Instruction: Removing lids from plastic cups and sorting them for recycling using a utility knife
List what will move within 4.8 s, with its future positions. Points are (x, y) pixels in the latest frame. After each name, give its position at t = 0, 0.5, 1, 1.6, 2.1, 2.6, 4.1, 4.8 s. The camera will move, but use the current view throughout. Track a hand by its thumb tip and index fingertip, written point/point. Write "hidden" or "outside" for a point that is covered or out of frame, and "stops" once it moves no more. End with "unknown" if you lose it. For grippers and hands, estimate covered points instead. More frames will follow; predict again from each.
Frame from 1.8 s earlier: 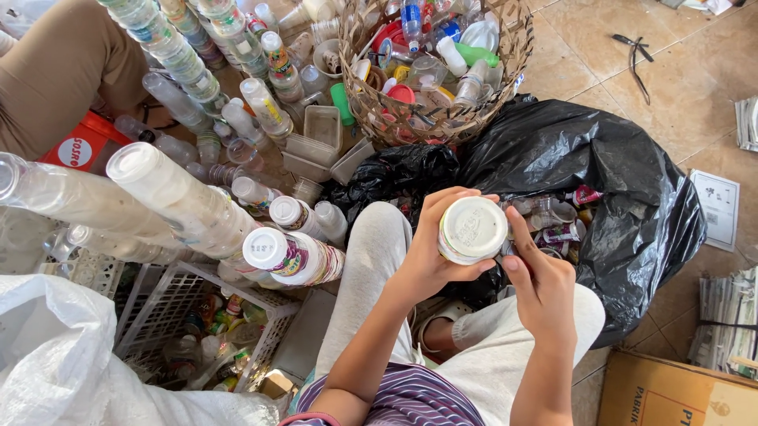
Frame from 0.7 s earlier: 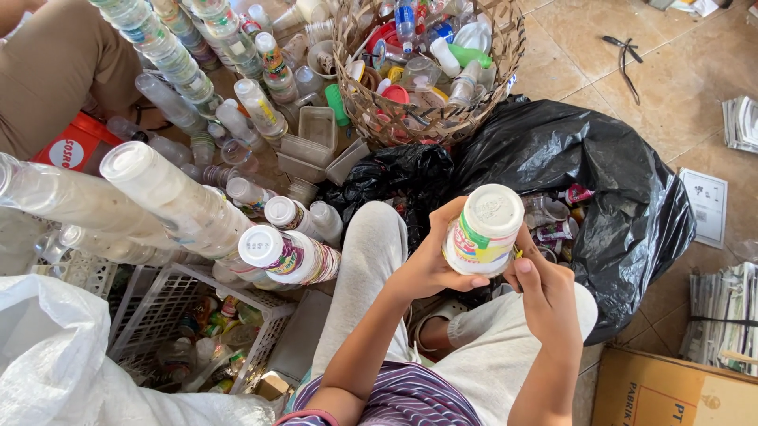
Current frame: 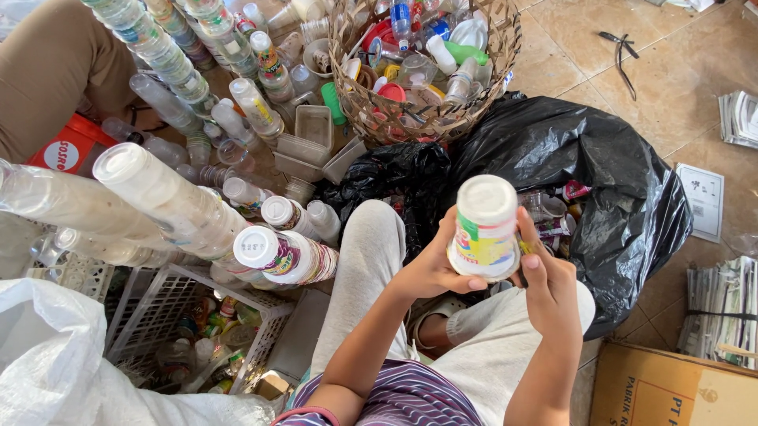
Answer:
white plastic cup with green and yellow label: (484, 227) (484, 209) (505, 203) (507, 212) (510, 231) (501, 223) (478, 192) (460, 224)
red utility knife: (520, 258) (522, 254) (525, 260) hidden hidden hidden (513, 268) (506, 241)
thin yellow lid strip: (523, 247) (518, 255) (514, 254) (506, 268) (536, 279) (531, 278) (519, 193) (484, 212)
left hand: (474, 285)/(467, 198) (465, 269)/(474, 202) (460, 239)/(484, 187) (485, 266)/(467, 190) (491, 276)/(480, 201) (474, 272)/(478, 205) (440, 218)/(482, 181) (413, 197)/(464, 178)
right hand: (531, 254)/(518, 209) (524, 264)/(531, 215) (519, 263)/(538, 219) (510, 262)/(517, 231) (522, 260)/(503, 272) (523, 264)/(498, 245) (499, 267)/(517, 224) (478, 228)/(479, 211)

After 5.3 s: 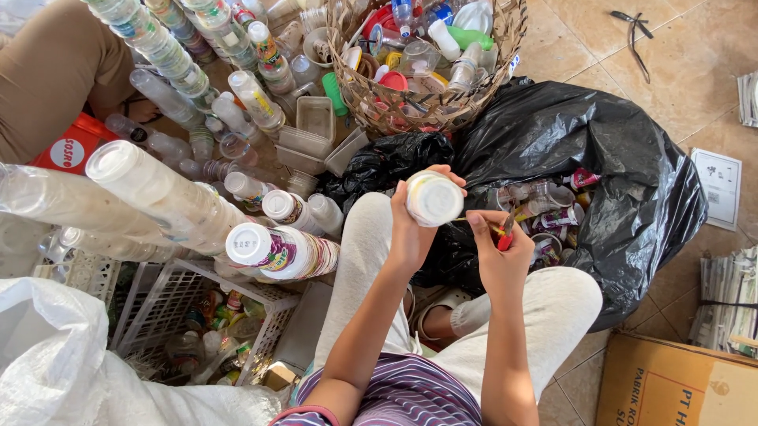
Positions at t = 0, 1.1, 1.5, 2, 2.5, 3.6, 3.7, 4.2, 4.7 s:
white plastic cup with green and yellow label: (434, 199) (434, 202) (436, 208) (441, 212) (438, 221) (433, 206) (432, 208) (440, 211) (447, 217)
red utility knife: (506, 234) (470, 246) (468, 249) (475, 246) (471, 244) hidden hidden hidden hidden
thin yellow lid strip: (462, 219) (437, 256) (447, 265) (499, 198) (476, 207) (477, 200) (476, 200) (477, 184) (484, 207)
left hand: (398, 181)/(449, 169) (396, 193)/(432, 169) (391, 198)/(427, 173) (401, 201)/(436, 176) (398, 207)/(430, 183) (411, 199)/(437, 180) (411, 199)/(437, 181) (428, 201)/(448, 184) (443, 203)/(461, 185)
right hand: (471, 216)/(471, 216) (457, 248)/(461, 222) (457, 251)/(454, 231) (467, 244)/(459, 232) (466, 244)/(453, 240) (466, 237)/(457, 244) (467, 238)/(458, 244) (476, 233)/(469, 243) (487, 239)/(478, 252)

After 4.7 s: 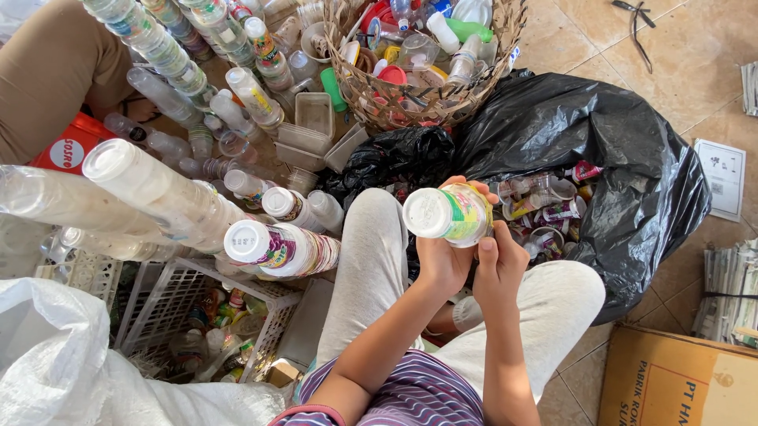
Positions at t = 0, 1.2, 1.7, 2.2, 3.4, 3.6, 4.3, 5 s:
white plastic cup with green and yellow label: (448, 214) (446, 225) (445, 222) (439, 212) (441, 202) (442, 200) (438, 203) (406, 197)
red utility knife: hidden (482, 253) (480, 255) (472, 246) (471, 236) (473, 234) (486, 244) (490, 219)
thin yellow lid strip: (484, 204) (457, 189) (453, 187) (473, 222) hidden hidden (474, 222) hidden
left hand: (444, 200)/(462, 182) (406, 206)/(441, 181) (402, 207)/(432, 181) (402, 204)/(430, 177) (421, 201)/(452, 183) (423, 198)/(462, 180) (409, 192)/(440, 171) (376, 186)/(407, 163)
right hand: (488, 236)/(479, 249) (471, 251)/(467, 247) (466, 240)/(464, 250) (462, 243)/(460, 247) (461, 236)/(466, 246) (467, 236)/(465, 242) (471, 232)/(472, 217) (453, 206)/(463, 195)

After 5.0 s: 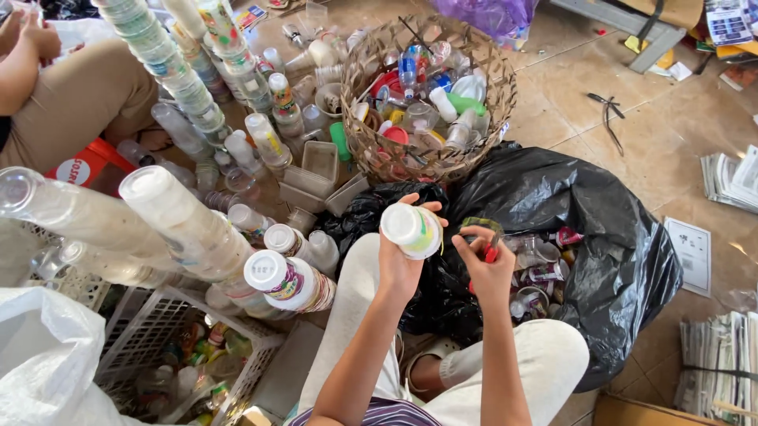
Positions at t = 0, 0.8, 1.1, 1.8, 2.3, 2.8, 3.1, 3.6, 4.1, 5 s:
white plastic cup with green and yellow label: (412, 230) (429, 223) (428, 219) (429, 214) (440, 220) (441, 238) (454, 244) (450, 241) (455, 250) (461, 259)
red utility knife: (488, 256) (470, 270) (467, 278) (462, 268) (478, 275) (479, 281) hidden hidden hidden hidden
left hand: (386, 216)/(415, 198) (452, 273)/(424, 202) (446, 273)/(428, 215) (469, 267)/(414, 187) (475, 279)/(418, 198) (496, 289)/(440, 211) (501, 289)/(458, 222) (492, 285)/(463, 225) (486, 286)/(468, 232) (475, 310)/(462, 240)
right hand: (455, 241)/(464, 232) (449, 250)/(441, 256) (441, 262)/(434, 269) (470, 269)/(453, 260) (481, 282)/(465, 269) (485, 287)/(470, 272) (498, 282)/(478, 271) (498, 270)/(475, 272) (506, 281)/(479, 292) (511, 263)/(475, 267)

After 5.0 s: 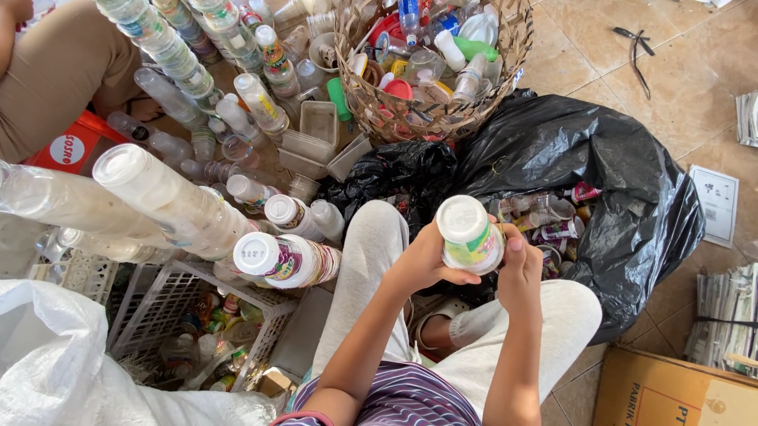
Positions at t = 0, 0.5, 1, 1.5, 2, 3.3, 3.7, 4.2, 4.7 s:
white plastic cup with green and yellow label: (469, 234) (460, 229) (460, 221) (467, 223) (462, 224) (471, 225) (436, 219) (425, 204) (450, 220)
red utility knife: hidden (492, 261) (495, 261) (509, 259) (524, 262) (512, 253) (505, 234) (487, 249) (494, 259)
left hand: (484, 289)/(470, 215) (475, 279)/(459, 207) (475, 271)/(457, 195) (475, 276)/(463, 202) (469, 280)/(458, 216) (468, 272)/(463, 212) (443, 273)/(435, 211) (458, 259)/(426, 181) (482, 272)/(469, 209)
right hand: (523, 238)/(483, 242) (510, 237)/(474, 251) (517, 244)/(479, 262) (531, 249)/(493, 231) (496, 243)/(494, 233) (488, 241)/(487, 256) (474, 222)/(485, 243) (493, 249)/(475, 202) (502, 267)/(488, 202)

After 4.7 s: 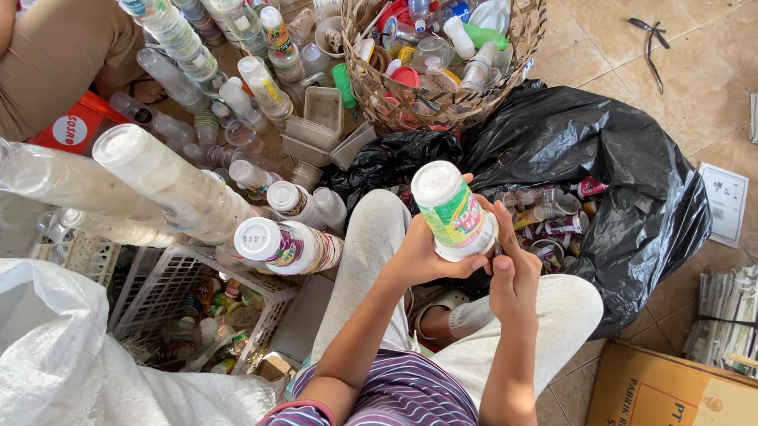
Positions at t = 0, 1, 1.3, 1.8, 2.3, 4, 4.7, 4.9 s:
white plastic cup with green and yellow label: (452, 211) (444, 176) (471, 189) (459, 219) (473, 216) (385, 178) (451, 211) (444, 210)
red utility knife: (497, 251) (528, 250) (543, 241) (524, 253) (530, 253) hidden (470, 258) (472, 261)
left hand: (485, 264)/(472, 199) (428, 174)/(474, 173) (451, 187)/(487, 199) (464, 196)/(474, 194) (467, 195)/(481, 202) (379, 163)/(392, 159) (451, 202)/(461, 183) (451, 203)/(454, 185)
right hand: (505, 259)/(493, 192) (562, 246)/(529, 187) (499, 217)/(515, 203) (497, 236)/(500, 235) (507, 233)/(510, 230) unknown

